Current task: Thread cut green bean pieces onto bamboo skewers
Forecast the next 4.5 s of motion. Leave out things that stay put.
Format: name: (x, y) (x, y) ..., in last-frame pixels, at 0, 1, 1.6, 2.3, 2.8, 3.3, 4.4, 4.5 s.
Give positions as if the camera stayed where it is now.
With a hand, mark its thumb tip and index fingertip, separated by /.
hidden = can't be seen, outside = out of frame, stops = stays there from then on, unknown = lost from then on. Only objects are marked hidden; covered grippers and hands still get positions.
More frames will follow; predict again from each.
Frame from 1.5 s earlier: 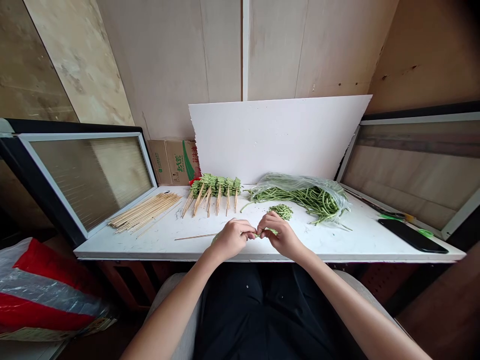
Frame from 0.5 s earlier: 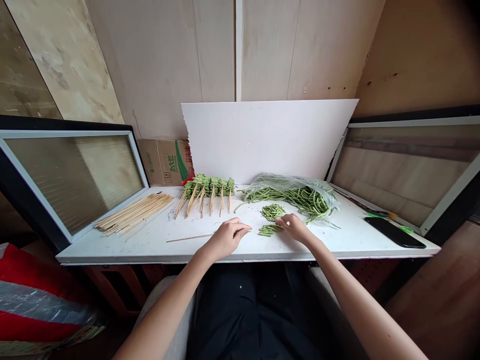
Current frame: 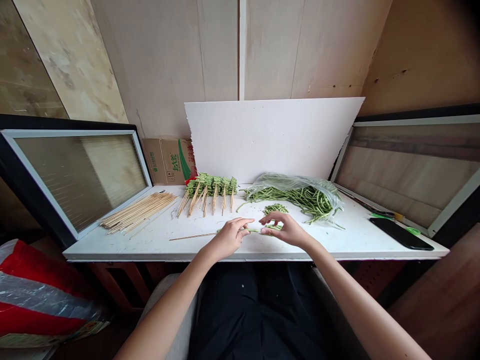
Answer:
left hand: (249, 230)/(257, 220) (252, 229)/(254, 232) (246, 241)/(255, 248) (255, 241)/(258, 244) (250, 237)/(257, 235) (251, 235)/(256, 225) (255, 231)/(254, 228) (255, 230)/(254, 228)
right hand: (262, 231)/(261, 224) (256, 232)/(253, 227) (256, 232)/(257, 237) (278, 223)/(281, 226) (276, 215)/(277, 220) (257, 239)/(253, 219) (257, 229)/(254, 227) (256, 231)/(254, 228)

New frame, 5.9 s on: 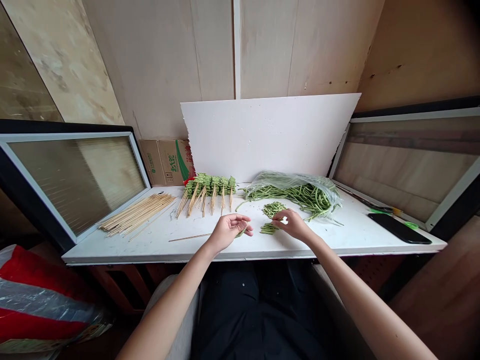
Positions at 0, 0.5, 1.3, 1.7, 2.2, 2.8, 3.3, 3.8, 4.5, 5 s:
green bean being snapped shorter: (241, 231) (247, 232) (253, 226) (253, 228) (253, 229) (258, 227) (294, 200) (280, 204) (280, 202) (276, 200)
left hand: (251, 221)/(250, 221) (248, 217)/(243, 214) (254, 228)/(253, 226) (254, 231)/(257, 232) (257, 229)/(257, 238) (260, 227)/(258, 239) (246, 216)/(248, 223) (216, 222)/(215, 223) (210, 231)/(209, 229) (204, 235)/(208, 236)
right hand: (271, 221)/(272, 221) (264, 220)/(262, 219) (255, 230)/(251, 225) (257, 226)/(252, 229) (256, 225)/(253, 230) (258, 226)/(258, 226) (293, 197)/(292, 199) (291, 200)/(280, 206) (289, 196)/(283, 203) (278, 202)/(273, 199)

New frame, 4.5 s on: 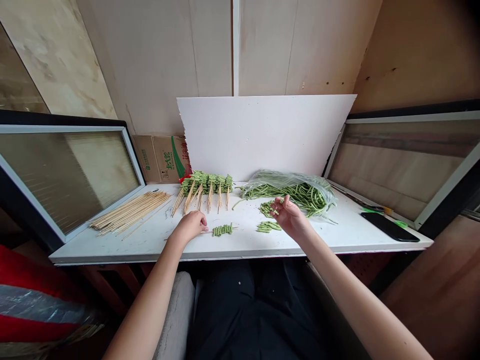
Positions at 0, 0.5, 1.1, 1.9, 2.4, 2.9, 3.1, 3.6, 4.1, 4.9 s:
bamboo skewer with green bean pieces: (205, 232) (206, 232) (218, 207) (232, 206) (232, 207) stops
green bean being snapped shorter: (277, 200) (273, 198) (275, 198) (268, 204) (268, 204) (270, 203) (271, 203) stops
left hand: (206, 229)/(205, 227) (200, 233)/(204, 235) (210, 208)/(214, 211) (218, 208)/(220, 211) (218, 208)/(221, 211) (219, 211)/(223, 216) (219, 213)/(225, 216) (221, 211)/(224, 214) (221, 214)/(227, 218) (216, 216)/(228, 215)
right hand: (287, 195)/(280, 201) (275, 201)/(270, 197) (278, 199)/(274, 197) (272, 202)/(268, 205) (271, 202)/(269, 206) (274, 201)/(269, 204) (273, 200)/(269, 204) (276, 199)/(272, 200) stops

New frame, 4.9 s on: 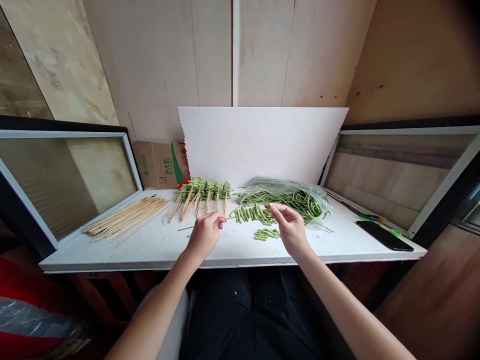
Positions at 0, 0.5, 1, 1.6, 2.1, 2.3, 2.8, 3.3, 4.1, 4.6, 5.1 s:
green bean being snapped shorter: (268, 207) (273, 206) (272, 207) (268, 209) (276, 205) (278, 202) (270, 207) (267, 211) (270, 208) (267, 212) (267, 212)
left hand: (213, 222)/(225, 222) (221, 220)/(229, 224) (221, 221)/(227, 226) (216, 224)/(223, 230) (229, 223)/(228, 228) (229, 221)/(231, 220) (213, 222)/(221, 226) (208, 226)/(218, 229) (218, 218)/(224, 223) (215, 218)/(221, 222) (213, 220)/(222, 222)

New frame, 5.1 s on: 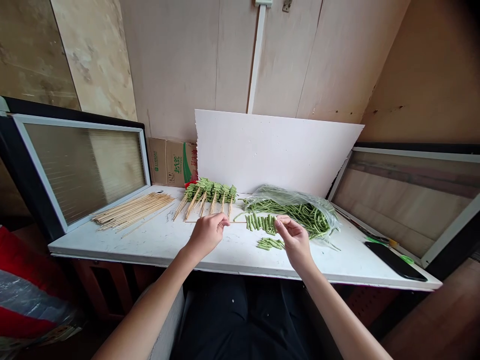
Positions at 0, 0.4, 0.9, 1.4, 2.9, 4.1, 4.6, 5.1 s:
left hand: (219, 223)/(228, 226) (220, 224)/(229, 227) (224, 224)/(231, 228) (225, 224)/(230, 229) (228, 226)/(233, 231) (226, 226)/(231, 231) (228, 227)/(233, 231) (232, 228)/(234, 233)

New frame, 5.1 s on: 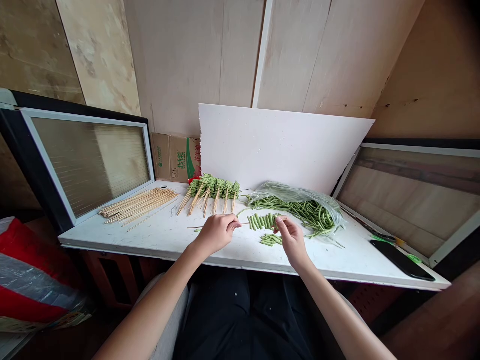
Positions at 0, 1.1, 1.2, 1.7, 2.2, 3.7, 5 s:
short green bean piece: hidden hidden hidden (283, 239) (287, 232) (289, 220) (288, 214)
right hand: (277, 218)/(275, 227) (285, 215)/(274, 220) (288, 214)/(275, 218) (285, 237)/(286, 239) (286, 236)/(284, 235) (294, 217)/(283, 217) (293, 215)/(283, 213)

